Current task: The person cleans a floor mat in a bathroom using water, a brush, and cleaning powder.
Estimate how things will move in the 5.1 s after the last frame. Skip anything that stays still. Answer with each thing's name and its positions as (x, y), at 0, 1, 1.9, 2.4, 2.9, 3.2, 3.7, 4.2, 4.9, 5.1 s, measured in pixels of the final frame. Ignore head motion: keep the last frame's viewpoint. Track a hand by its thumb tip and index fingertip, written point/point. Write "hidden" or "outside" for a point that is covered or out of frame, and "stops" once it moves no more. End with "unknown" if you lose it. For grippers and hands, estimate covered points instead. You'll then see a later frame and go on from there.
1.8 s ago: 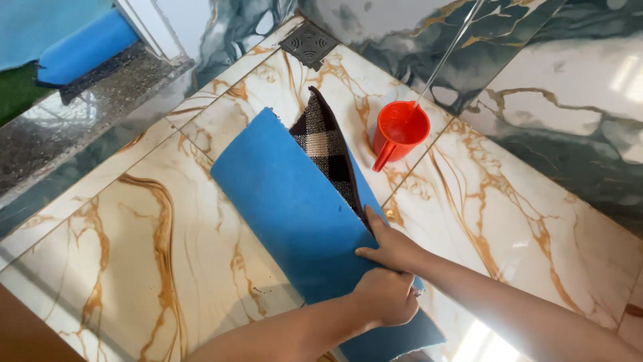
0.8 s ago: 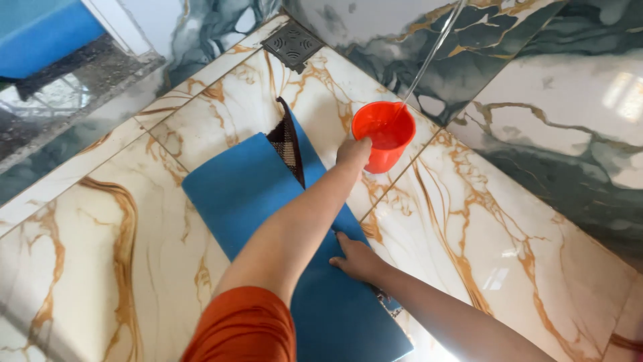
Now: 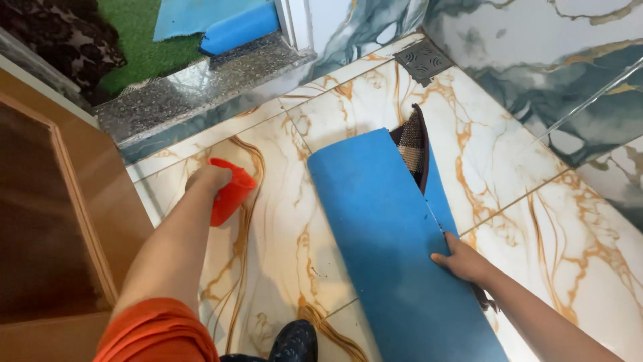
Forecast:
checkered floor mat with blue backing: (394, 241) (391, 241) (408, 243) (412, 234) (409, 226) (384, 206) (365, 235) (360, 236) (359, 240) (359, 241)
red plastic mug: (230, 193) (284, 175) (396, 160) (415, 125) (498, 130) (517, 144) (518, 150) (515, 157) stops
left hand: (233, 174)/(229, 180) (277, 158)/(275, 167) (422, 146)/(395, 151) (451, 169)/(444, 154) (491, 147)/(477, 141) (495, 164)/(490, 169) (479, 180)/(463, 171) outside/(396, 349) outside/(437, 321) outside/(437, 319)
right hand: (433, 255)/(441, 234) (428, 257)/(440, 235) (506, 238)/(520, 216) (479, 242)/(484, 213) (457, 250)/(482, 218) (454, 251)/(484, 218) stops

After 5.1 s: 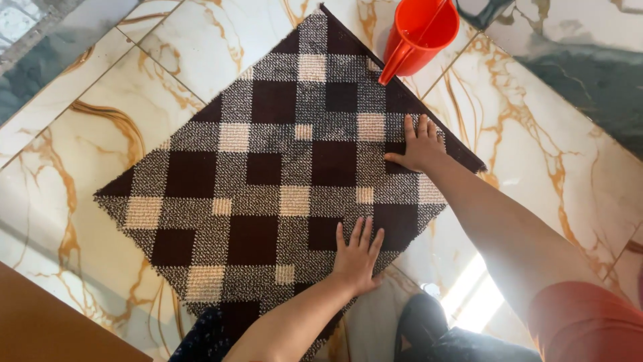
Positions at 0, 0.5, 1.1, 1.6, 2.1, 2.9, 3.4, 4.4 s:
checkered floor mat with blue backing: (283, 181) (283, 179) (269, 167) (239, 146) (244, 155) (241, 133) stops
red plastic mug: (421, 35) (421, 35) (421, 35) (421, 35) (421, 35) (420, 37) (386, 83) (436, 57)
left hand: (383, 278)/(380, 229) (377, 269)/(387, 235) (333, 263)/(352, 231) (237, 261)/(279, 234) (248, 261)/(280, 227) (333, 100)/(337, 102) (370, 88)/(378, 95) (320, 87)/(309, 61)
right hand: (384, 158)/(409, 115) (384, 158)/(409, 117) (379, 164)/(408, 127) (347, 196)/(378, 154) (364, 174)/(375, 155) (445, 45)/(437, 57) (387, 67)/(406, 70) (449, 88)/(447, 90)

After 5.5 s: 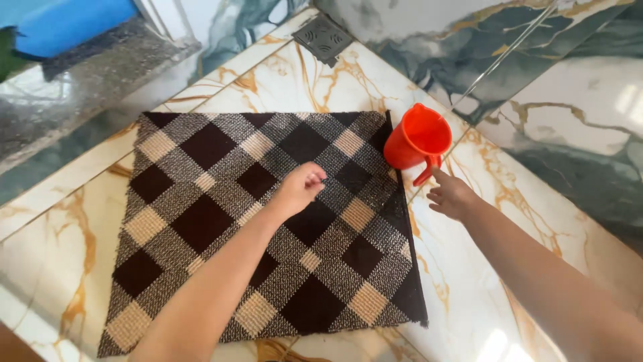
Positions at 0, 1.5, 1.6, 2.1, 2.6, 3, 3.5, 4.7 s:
brown wooden door: hidden outside outside (60, 206) (72, 160) (150, 53) stops
left hand: (320, 190)/(322, 178) (294, 246)/(284, 239) (301, 242)/(291, 235) (331, 215)/(322, 203) (318, 229)/(316, 224) (285, 240)/(282, 231) (226, 221)/(222, 207) (245, 245)/(257, 218)
right hand: (438, 165)/(435, 172) outside outside outside/(135, 355) (250, 259)/(230, 245) (314, 215)/(300, 207) (346, 245)/(344, 215) (338, 247)/(342, 217)

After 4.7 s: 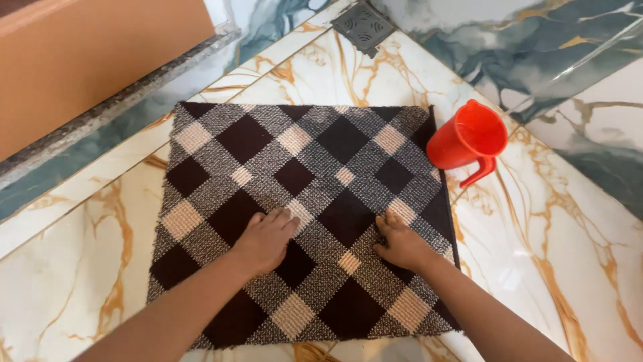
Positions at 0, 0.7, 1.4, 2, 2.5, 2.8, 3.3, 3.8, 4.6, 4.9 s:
checkered floor mat with blue backing: (306, 216) (315, 191) (309, 183) (300, 193) (304, 185) stops
red plastic mug: (466, 139) (471, 124) (484, 111) (495, 172) (488, 209) (480, 198) (489, 202) (477, 173) (474, 140) (462, 140)
left hand: (284, 243)/(296, 215) (375, 261)/(385, 220) (385, 223)/(390, 187) (410, 200)/(407, 175) (442, 216)/(443, 187) (425, 194)/(424, 167) (417, 182)/(413, 158) (413, 178)/(414, 155) (392, 173)/(385, 146) (392, 173)/(385, 148)
right hand: (377, 248)/(380, 216) (495, 136)/(488, 149) (516, 111)/(509, 114) (528, 169)/(536, 171) (503, 215)/(522, 209) (496, 205)/(517, 201) (491, 207)/(513, 201) (466, 185)/(496, 180) (491, 160)/(485, 160) (479, 157)/(467, 161)

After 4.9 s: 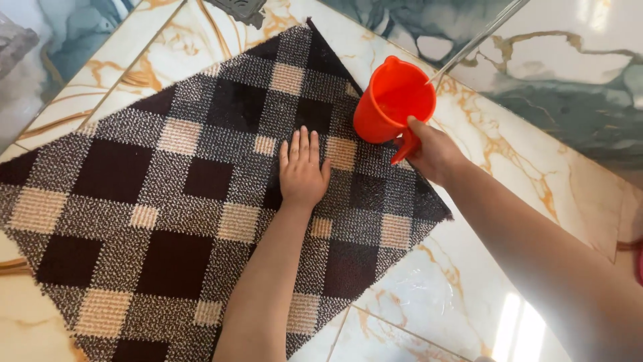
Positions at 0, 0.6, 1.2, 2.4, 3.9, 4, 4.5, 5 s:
red plastic mug: (394, 102) (393, 106) (393, 106) (393, 106) (393, 106) (393, 106) (393, 106) (374, 140)
teal and white scrub brush: hidden hidden hidden hidden (393, 249) (375, 244) (340, 195) (304, 208)
blue detergent powder packet: hidden hidden hidden hidden (478, 150) (482, 140) (445, 208) (445, 208)
left hand: (328, 159)/(312, 131) (392, 212)/(381, 194) outside outside (359, 249)/(346, 240) (340, 250)/(327, 248) (322, 215)/(330, 224) (293, 225)/(297, 227)
right hand: (416, 118)/(404, 124) outside/(605, 261) outside unknown

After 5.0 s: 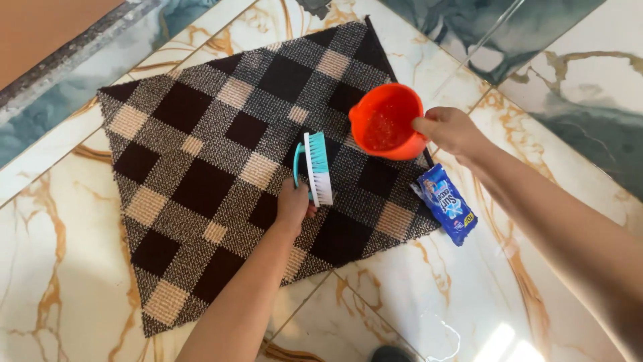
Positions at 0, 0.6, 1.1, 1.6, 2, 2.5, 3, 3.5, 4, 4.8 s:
red plastic mug: (389, 123) (347, 171) (383, 104) (413, 99) (418, 106) (416, 113) stops
teal and white scrub brush: (314, 169) (309, 166) (280, 156) (317, 187) (327, 194) (320, 205) (194, 218) (186, 236) stops
blue detergent powder packet: (445, 204) (445, 204) (445, 204) (445, 204) (445, 204) (438, 197) (421, 185) (369, 200) (357, 213) (335, 204)
left hand: (302, 182)/(307, 186) (301, 170)/(302, 165) (270, 164)/(257, 151) (310, 200)/(301, 184) (317, 212)/(310, 193) (303, 216)/(292, 197) (192, 231)/(166, 226) (356, 234)/(357, 224) (324, 229)/(336, 225) (320, 220)/(336, 210)
right hand: (417, 123)/(419, 130) (333, 170)/(354, 151) (403, 103)/(411, 104) (437, 124)/(433, 126) (452, 131)/(445, 132) (436, 228)/(449, 195) (450, 195)/(446, 175) (401, 210)/(392, 194) (394, 200)/(392, 193) (385, 201)/(394, 185)

